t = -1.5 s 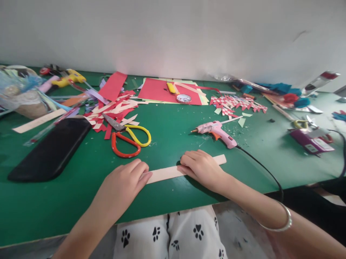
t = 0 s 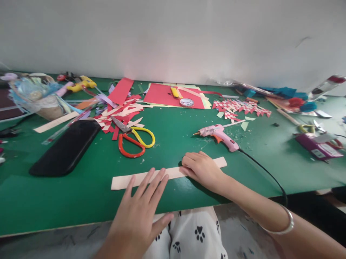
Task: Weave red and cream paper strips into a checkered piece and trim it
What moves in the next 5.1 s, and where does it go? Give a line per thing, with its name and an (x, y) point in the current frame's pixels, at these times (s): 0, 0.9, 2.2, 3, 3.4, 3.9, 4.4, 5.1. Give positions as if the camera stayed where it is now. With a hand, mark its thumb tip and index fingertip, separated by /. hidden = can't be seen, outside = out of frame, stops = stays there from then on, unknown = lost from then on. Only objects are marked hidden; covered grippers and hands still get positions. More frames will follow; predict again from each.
long folded cream paper strip: (172, 173) (174, 173) (173, 170) (170, 174) (175, 173) (172, 172) (175, 174) (178, 181)
left hand: (165, 217)/(163, 178) (139, 227)/(134, 187) (193, 205)/(187, 169) (141, 222)/(142, 183) (140, 220)/(143, 182) (132, 220)/(135, 185) (143, 195)/(138, 177) (172, 180)/(157, 194)
right hand: (172, 169)/(179, 171) (181, 166)/(187, 169) (194, 163)/(200, 166) (187, 169)/(183, 157) (152, 221)/(153, 175) (214, 192)/(210, 163) (183, 177)/(177, 172) (187, 175)/(190, 181)

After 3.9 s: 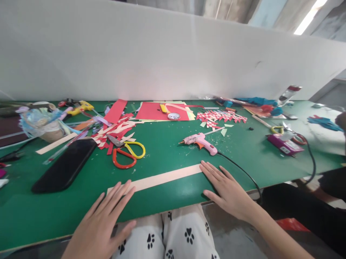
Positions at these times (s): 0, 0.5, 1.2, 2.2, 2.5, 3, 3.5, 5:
long folded cream paper strip: (160, 178) (162, 180) (161, 184) (122, 206) (138, 196) (169, 164) (161, 181) (123, 200)
left hand: (125, 226)/(127, 192) (134, 201)/(130, 185) (155, 182)/(145, 197) (148, 189)/(143, 200) (132, 188)/(129, 200) (80, 168)/(79, 175) (134, 188)/(134, 195) (130, 200)/(137, 203)
right hand: (198, 193)/(193, 168) (169, 182)/(165, 178) (170, 178)/(172, 183) (152, 192)/(158, 199) (159, 187)/(166, 193) (186, 164)/(194, 171) (171, 173)/(176, 177) (153, 193)/(157, 193)

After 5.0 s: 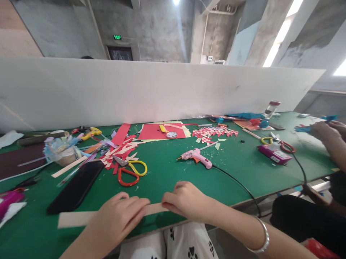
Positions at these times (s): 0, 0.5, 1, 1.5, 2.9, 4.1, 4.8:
long folded cream paper strip: (130, 212) (141, 204) (173, 185) (152, 208) (139, 208) (180, 179) (179, 187)
left hand: (135, 210)/(141, 215) (128, 201)/(124, 214) (101, 195)/(104, 190) (149, 203)/(142, 217) (146, 200)/(142, 210) (50, 201)/(41, 195) unknown
right hand: (155, 206)/(159, 207) (161, 197)/(166, 203) (184, 185)/(190, 193) (162, 199)/(166, 202) (149, 202)/(160, 205) (190, 180)/(203, 191) (183, 187)/(197, 197)

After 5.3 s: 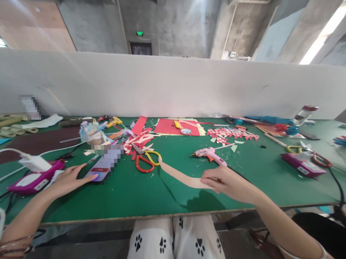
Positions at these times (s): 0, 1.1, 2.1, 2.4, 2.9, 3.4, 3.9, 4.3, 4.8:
long folded cream paper strip: (190, 181) (183, 179) (172, 193) (170, 197) (162, 200) (163, 201) (170, 195) (192, 182) (175, 193)
right hand: (195, 182)/(207, 193) (208, 175)/(220, 186) (170, 193)/(171, 198) (183, 192)/(182, 198) (190, 185)/(191, 193) (185, 188)/(184, 194) (181, 194)/(181, 201) (197, 183)/(196, 189) (177, 192)/(177, 198)

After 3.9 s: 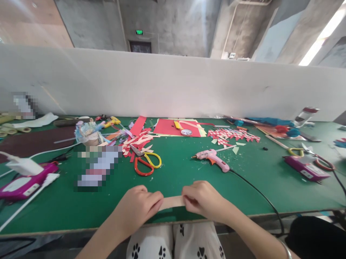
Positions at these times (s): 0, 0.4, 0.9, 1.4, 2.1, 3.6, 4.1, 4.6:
long folded cream paper strip: (171, 202) (195, 187) (177, 200) (170, 192) (173, 184) (162, 166) (169, 165) (162, 181)
left hand: (153, 198)/(147, 210) (125, 187)/(124, 194) (168, 199)/(158, 212) (143, 193)/(142, 203) (160, 190)/(161, 191) (154, 147)/(158, 153) (157, 146)/(161, 151) unknown
right hand: (183, 200)/(183, 208) (199, 188)/(198, 195) (179, 199)/(179, 206) (204, 180)/(206, 188) (167, 197)/(172, 201) outside unknown

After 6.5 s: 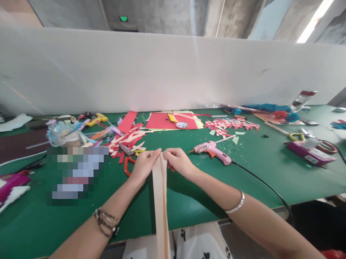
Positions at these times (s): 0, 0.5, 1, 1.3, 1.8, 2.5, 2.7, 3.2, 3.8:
long folded cream paper strip: (161, 201) (171, 200) (164, 197) (173, 192) (158, 190) (160, 185) (166, 183) (161, 181) (162, 180)
left hand: (155, 150)/(151, 165) (154, 147)/(156, 157) (155, 148)/(152, 159) (155, 149)/(156, 159) (154, 149)/(153, 158) (155, 149)/(154, 160) (155, 149)/(153, 161) (155, 149)/(153, 162) (156, 151)/(151, 164)
right hand: (157, 157)/(160, 164) (160, 150)/(163, 160) (154, 151)/(162, 163) (159, 146)/(164, 161) (154, 150)/(161, 164) (154, 150)/(161, 163) (158, 146)/(163, 161) (156, 151)/(161, 164) (154, 151)/(161, 164)

